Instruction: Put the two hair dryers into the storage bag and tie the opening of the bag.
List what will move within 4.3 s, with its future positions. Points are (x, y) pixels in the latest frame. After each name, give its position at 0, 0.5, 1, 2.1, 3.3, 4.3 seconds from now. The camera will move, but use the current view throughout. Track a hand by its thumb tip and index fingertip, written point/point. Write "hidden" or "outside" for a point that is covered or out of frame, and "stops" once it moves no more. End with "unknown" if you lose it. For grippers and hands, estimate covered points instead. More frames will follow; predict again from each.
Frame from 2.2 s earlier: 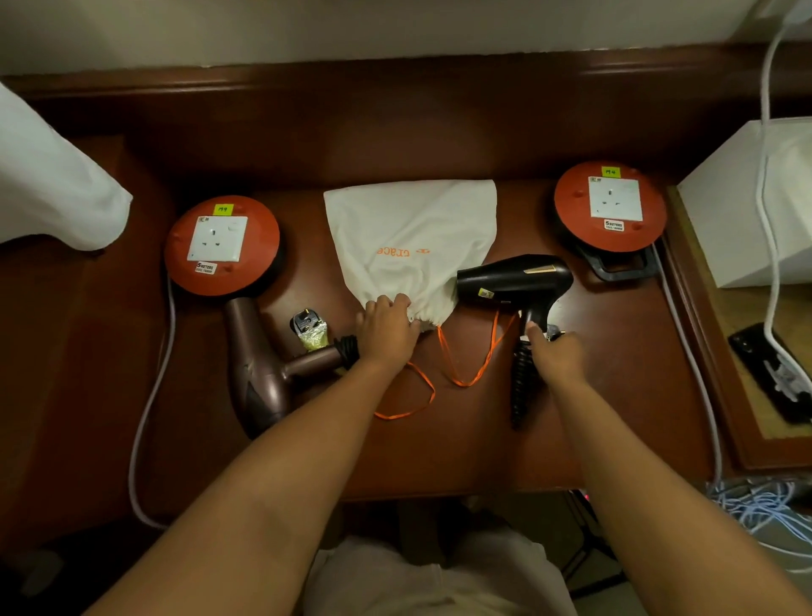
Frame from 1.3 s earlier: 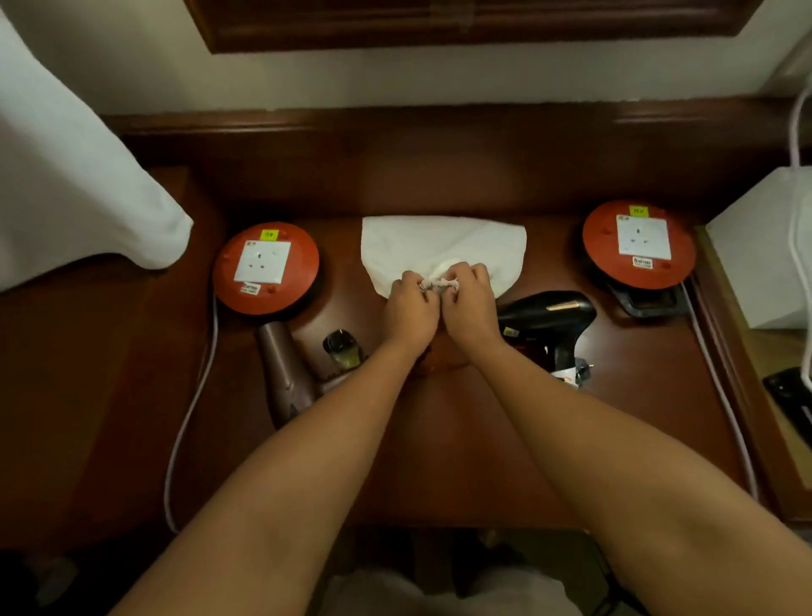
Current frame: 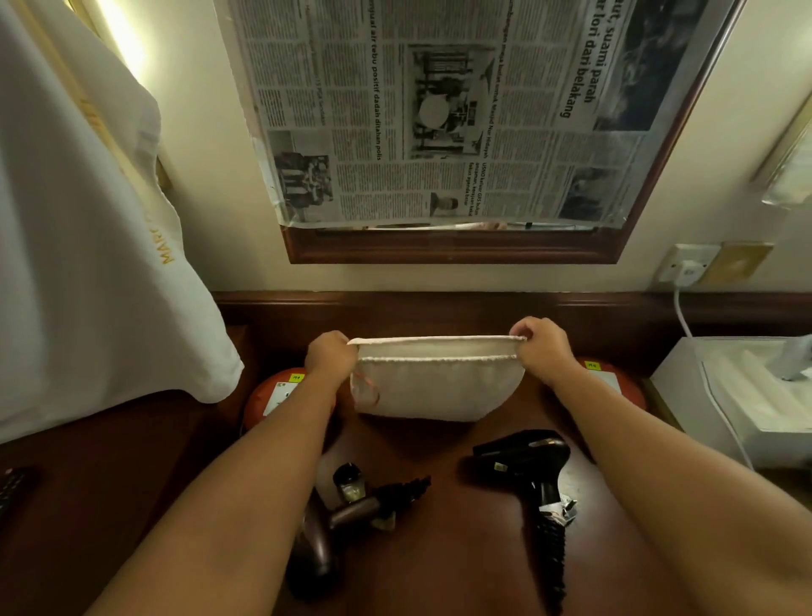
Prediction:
white drawstring bag with orange cords: (436, 378) (433, 386) (440, 407) (466, 433) (455, 437) (447, 448)
black hair dryer: (529, 460) (529, 460) (529, 460) (547, 455) (572, 455) (485, 545)
left hand: (347, 346)/(350, 349) (350, 359)/(357, 354) (389, 401)/(377, 368) (475, 432)/(470, 452) (471, 442)/(469, 428) (411, 476)/(409, 486)
right hand: (522, 346)/(510, 337) (507, 357)/(507, 366) (522, 366)/(511, 370) (530, 512)/(572, 518) (563, 524)/(561, 512) outside

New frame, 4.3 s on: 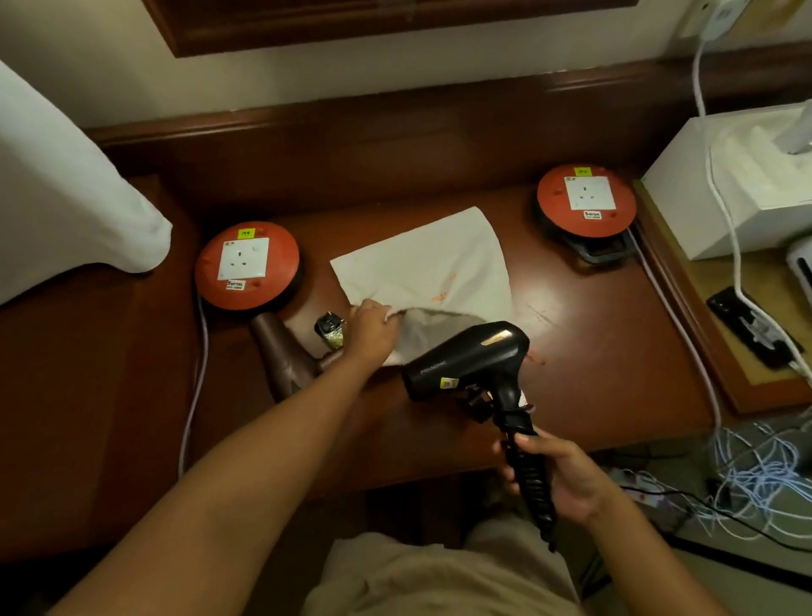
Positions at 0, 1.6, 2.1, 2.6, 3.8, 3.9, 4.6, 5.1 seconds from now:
white drawstring bag with orange cords: (429, 279) (412, 285) (440, 276) (443, 280) (462, 278) stops
metallic brown hair dryer: (287, 362) (287, 362) (287, 362) (287, 362) (250, 378) (246, 377) (189, 370) (324, 314)
left hand: (394, 313)/(394, 324) (374, 313)/(376, 267) (351, 316)/(360, 271) (365, 340)/(367, 299) (295, 358)/(281, 370) (289, 360)/(277, 373) (234, 349)/(214, 351) (290, 298)/(312, 297)
right hand: (510, 453)/(491, 424) (397, 290)/(408, 281) (443, 264)/(457, 260) (453, 275)/(465, 277) (337, 320)/(347, 351) (338, 322)/(349, 349) (286, 310)/(309, 308) (410, 267)/(417, 274)

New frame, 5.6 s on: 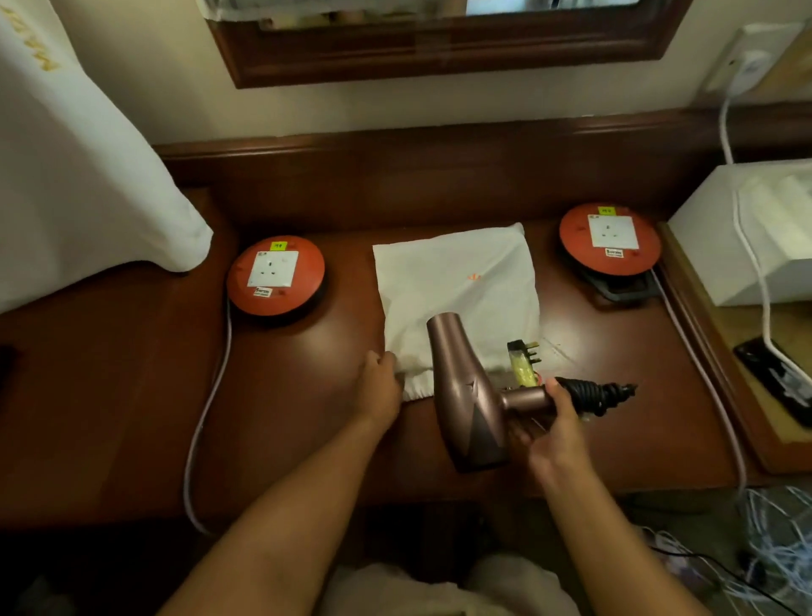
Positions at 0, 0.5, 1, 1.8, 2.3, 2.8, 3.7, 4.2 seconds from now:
white drawstring bag with orange cords: (459, 298) (459, 296) (458, 283) (450, 292) (451, 297) (449, 296) (449, 307) (442, 306)
metallic brown hair dryer: (468, 398) (447, 421) (437, 356) (443, 366) (448, 369) (447, 368) (422, 385) (365, 354)
left hand: (397, 375)/(391, 364) (405, 323)/(413, 335) (376, 324)/(387, 322) (385, 356)/(390, 360) (388, 358)/(389, 359) (372, 344)/(377, 354) (387, 312)/(373, 339) (347, 310)/(354, 336)
right hand: (539, 378)/(530, 386) (523, 405)/(519, 410) (459, 388)/(474, 340) (460, 433)/(424, 387) (446, 418)/(452, 416) (427, 409)/(442, 396) (481, 461)/(453, 460) (431, 399)/(407, 400)

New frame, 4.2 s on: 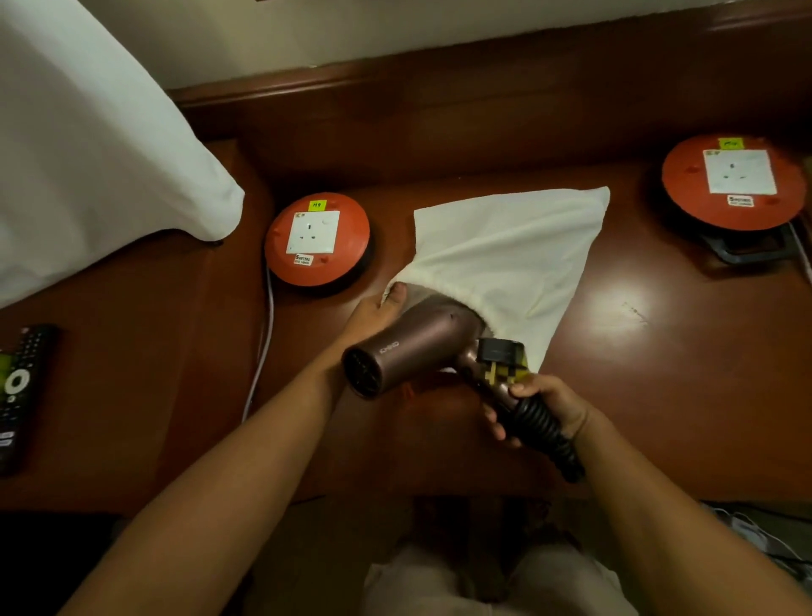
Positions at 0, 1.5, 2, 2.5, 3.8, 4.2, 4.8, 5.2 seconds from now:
white drawstring bag with orange cords: (501, 269) hidden (468, 287) (484, 291) (481, 285) (483, 294) stops

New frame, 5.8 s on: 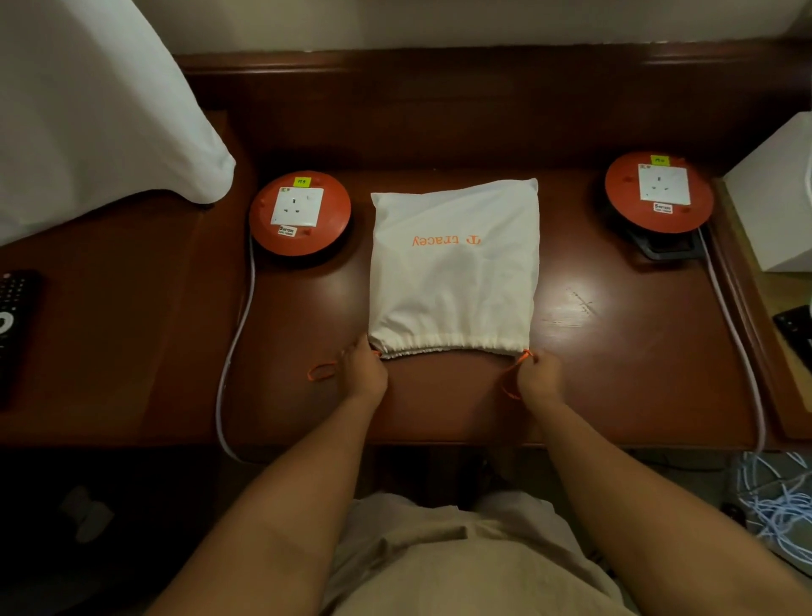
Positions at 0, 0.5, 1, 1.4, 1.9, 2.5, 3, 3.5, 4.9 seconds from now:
left hand: (368, 358)/(366, 342) (345, 349)/(346, 354) (382, 356)/(375, 348) (392, 362)/(387, 365) (381, 365)/(378, 369) (342, 356)/(339, 359) (390, 362)/(386, 357) (353, 357)/(353, 352) (449, 370)/(435, 368)
right hand: (529, 360)/(517, 369) (568, 345)/(557, 345) (507, 343)/(531, 307) (520, 352)/(514, 353) (523, 344)/(525, 352) (550, 345)/(557, 346) (516, 336)/(513, 343) (568, 338)/(562, 352) (502, 343)/(495, 351)

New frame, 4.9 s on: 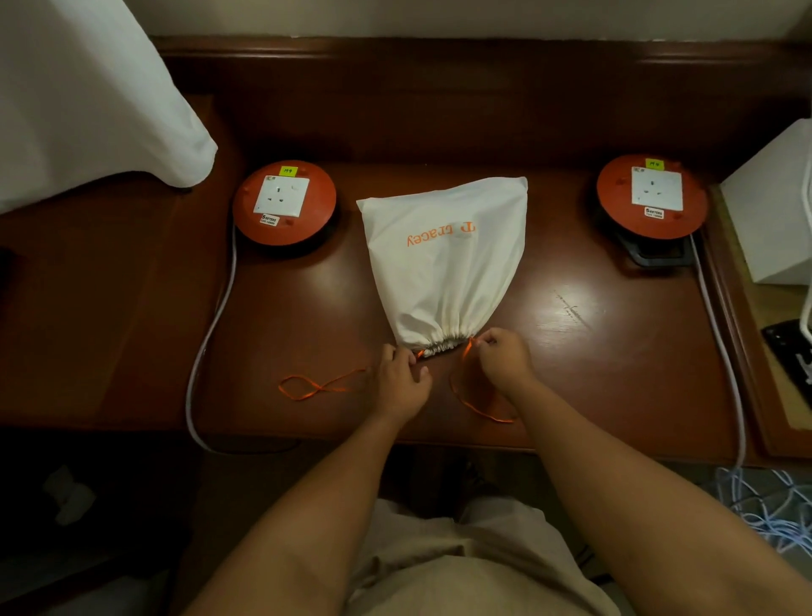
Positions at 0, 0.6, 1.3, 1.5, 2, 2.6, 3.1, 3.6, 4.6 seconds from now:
left hand: (425, 369)/(412, 366) (410, 357)/(403, 356) (428, 372)/(409, 344) (448, 368)/(423, 356) (422, 351)/(419, 349) (388, 334)/(376, 343) (376, 328)/(365, 342) (391, 315)/(379, 301) (379, 240)/(382, 259)
right hand: (482, 344)/(474, 351) (481, 340)/(477, 347) (497, 332)/(507, 349) (473, 338)/(487, 351) (492, 336)/(485, 345) (527, 327)/(516, 335) (540, 334)/(524, 336) (480, 311)/(483, 316) (496, 255)/(521, 263)

